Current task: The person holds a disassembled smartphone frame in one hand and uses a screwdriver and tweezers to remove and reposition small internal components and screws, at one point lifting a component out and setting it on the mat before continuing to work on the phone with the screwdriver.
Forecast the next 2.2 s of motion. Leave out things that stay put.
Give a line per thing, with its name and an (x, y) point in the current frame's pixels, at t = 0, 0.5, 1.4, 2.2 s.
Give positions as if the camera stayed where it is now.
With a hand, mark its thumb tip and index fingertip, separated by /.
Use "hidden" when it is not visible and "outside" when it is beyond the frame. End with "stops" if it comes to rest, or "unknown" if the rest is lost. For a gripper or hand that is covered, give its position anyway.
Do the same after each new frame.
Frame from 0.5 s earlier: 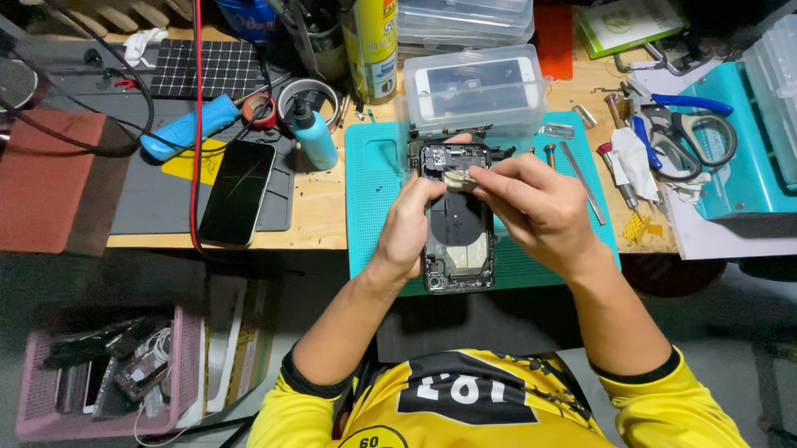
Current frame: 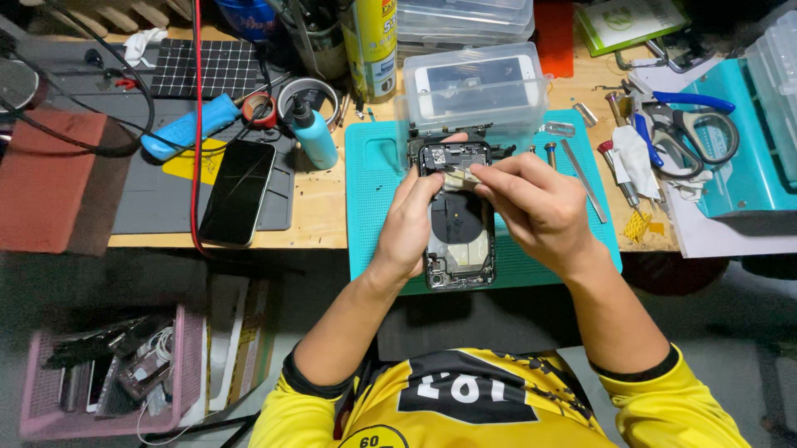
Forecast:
left hand: (438, 175)/(463, 138) (438, 176)/(460, 150) (433, 174)/(452, 175) (440, 173)/(458, 185)
right hand: (479, 189)/(476, 167) (487, 179)/(482, 160) (485, 187)/(479, 168) (500, 168)/(502, 163)

